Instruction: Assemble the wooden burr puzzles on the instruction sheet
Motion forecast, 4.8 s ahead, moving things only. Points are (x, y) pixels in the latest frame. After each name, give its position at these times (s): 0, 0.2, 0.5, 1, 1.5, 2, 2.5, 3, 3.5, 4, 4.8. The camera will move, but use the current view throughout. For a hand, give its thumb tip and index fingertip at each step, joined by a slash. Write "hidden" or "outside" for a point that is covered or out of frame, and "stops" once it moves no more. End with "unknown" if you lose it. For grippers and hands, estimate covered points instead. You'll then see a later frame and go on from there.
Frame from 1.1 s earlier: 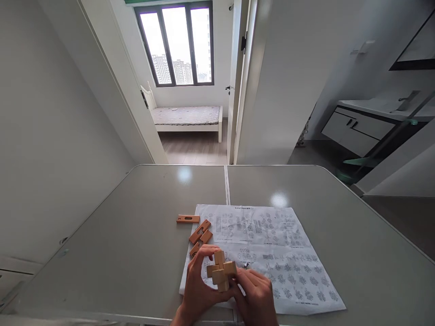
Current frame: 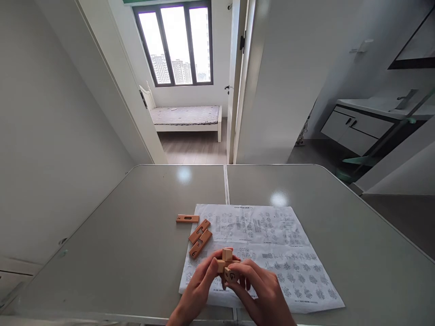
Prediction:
light wooden notched puzzle bar: (225, 266) (223, 265) (224, 265) (231, 256) (229, 257) (235, 270) (236, 275) (237, 275) (241, 268) (236, 277) (224, 260)
light wooden puzzle bar with marked end: (230, 275) (226, 274) (224, 275) (227, 258) (223, 260) (226, 267) (227, 270) (228, 273) (232, 267) (229, 275) (219, 263)
light wooden notched puzzle bar: (227, 258) (224, 256) (224, 258) (231, 252) (232, 251) (239, 263) (241, 265) (243, 269) (248, 264) (242, 272) (230, 253)
left hand: (216, 259)/(233, 253) (210, 258)/(231, 250) (208, 256)/(229, 250) (233, 270)/(223, 251) (226, 262)/(223, 273) (228, 275)/(225, 283) (225, 277)/(225, 282) (225, 281)/(223, 286) (219, 261)/(232, 253) (225, 263)/(244, 266) (218, 256)/(225, 250)
right hand: (231, 282)/(229, 275) (232, 279)/(232, 269) (235, 273)/(230, 264) (240, 264)/(237, 258) (238, 267)/(238, 262) (232, 281)/(233, 287) (233, 283)/(233, 291) (241, 300)/(231, 260) (244, 296)/(233, 252) (236, 302)/(228, 269) (221, 269)/(219, 263)

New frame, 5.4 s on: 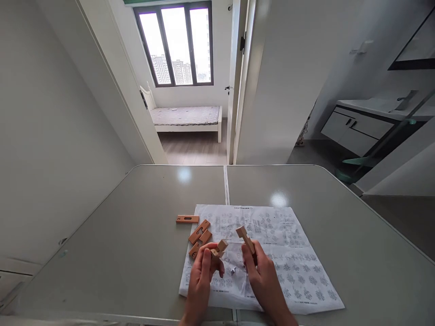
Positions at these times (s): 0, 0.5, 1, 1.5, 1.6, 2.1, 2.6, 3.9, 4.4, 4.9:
light wooden notched puzzle bar: (246, 241) (234, 246) stops
light wooden puzzle bar with marked end: (214, 255) (216, 258) (218, 260) (219, 260) (218, 258) (224, 270) (232, 291) (214, 263) (224, 265) (204, 259)
light wooden notched puzzle bar: (221, 248) (227, 255) (229, 263) (231, 265) (230, 263) (234, 266) (231, 290) (228, 276) (240, 249) (248, 243)
left hand: (209, 250)/(219, 248) (220, 255)/(227, 255) (223, 258)/(228, 271) (225, 258)/(230, 265) (225, 257)/(229, 265) (221, 258)/(230, 269) (229, 272)/(215, 292) (223, 256)/(207, 277) (222, 254)/(210, 272) (212, 247)/(211, 240)
right hand: (242, 249)/(242, 260) (239, 254)/(234, 250) (229, 266)/(233, 271) (231, 268)/(232, 266) (231, 267)/(232, 267) (233, 268)/(235, 276) (234, 272)/(246, 290) (226, 267)/(236, 281) (246, 241)/(254, 260) (247, 238)/(248, 241)

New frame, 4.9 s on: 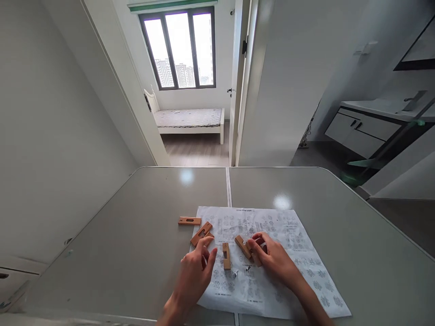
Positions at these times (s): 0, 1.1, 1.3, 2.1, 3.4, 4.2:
light wooden notched puzzle bar: (251, 245) (219, 243) stops
left hand: (214, 249)/(213, 242) (178, 239)/(179, 241) stops
right hand: (250, 241)/(251, 244) (256, 259)/(252, 262) stops

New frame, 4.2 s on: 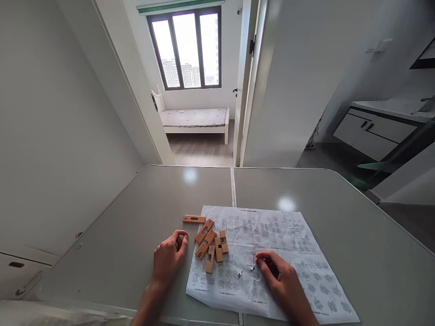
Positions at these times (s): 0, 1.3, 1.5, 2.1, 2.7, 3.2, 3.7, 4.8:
reddish wooden slat with closed slot: (194, 219) (194, 219) (196, 219) (199, 227) (191, 224) stops
reddish wooden slat with notched slot: (206, 244) (206, 244) (206, 244) (207, 243) (201, 235) (200, 235) (201, 236) (199, 226)
left hand: (185, 236)/(186, 240) (193, 237)/(193, 225) (196, 240)/(197, 223) (203, 252)/(201, 234) (197, 241)/(193, 229) (197, 242)/(191, 230) (202, 239)/(192, 223) (202, 227)/(197, 228)

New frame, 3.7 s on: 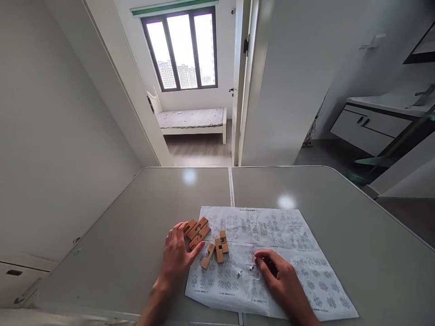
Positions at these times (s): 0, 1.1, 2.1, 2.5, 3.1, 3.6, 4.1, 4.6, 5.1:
reddish wooden slat with closed slot: (190, 226) (192, 228) (194, 224) (200, 233) (248, 255) (252, 256) (245, 260) (236, 268) (243, 276)
reddish wooden slat with notched slot: (198, 228) (201, 225) (194, 226) (205, 228) (258, 254) (253, 252) (247, 249) (243, 247) (246, 243)
reddish wooden slat with notched slot: (200, 237) (198, 228) (203, 233) (209, 239) (257, 266) (267, 260) (267, 250) (260, 259) (262, 263)
left hand: (201, 241)/(190, 224) (200, 229)/(195, 230) (194, 230)/(195, 230) (201, 231)/(202, 233) (260, 256)/(252, 262) (257, 252)/(257, 255) (246, 247)/(248, 249) (241, 247)/(247, 243) (241, 245)/(250, 241)
right hand: (259, 259)/(256, 262) (259, 259)/(255, 262) (258, 259)/(255, 262) (257, 259)/(255, 262) (262, 261)/(258, 267) (274, 252)/(273, 264) (278, 250)/(272, 257) (268, 256)/(266, 266) (264, 262)/(270, 278)

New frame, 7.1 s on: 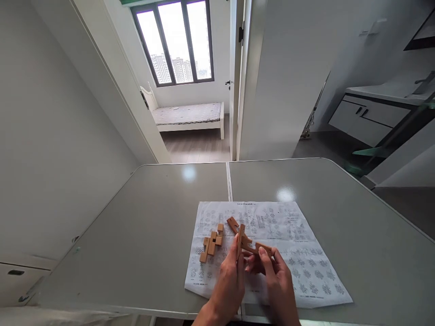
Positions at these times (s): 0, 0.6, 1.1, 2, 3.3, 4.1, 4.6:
reddish wooden slat with closed slot: (240, 244) (248, 250) (246, 254) (234, 254) (230, 258) (225, 258) (230, 261)
reddish wooden slat with notched slot: (237, 229) (237, 229) (237, 229) (237, 229) (249, 246) (237, 257) (242, 259)
reddish wooden slat with notched slot: (257, 247) (248, 247) (244, 253) (228, 249) (240, 252) (239, 258) (246, 259)
left hand: (245, 257)/(241, 234) (242, 259)/(237, 234) (241, 253)/(248, 249) (225, 245)/(235, 249) (234, 258)/(241, 249) (213, 249)/(228, 235) (220, 256)/(235, 239)
right hand: (262, 248)/(256, 255) (252, 256)/(250, 266) (250, 259)/(248, 271) (245, 240)/(247, 237) (257, 247)/(257, 272) (240, 266)/(239, 289) (245, 269)/(247, 291)

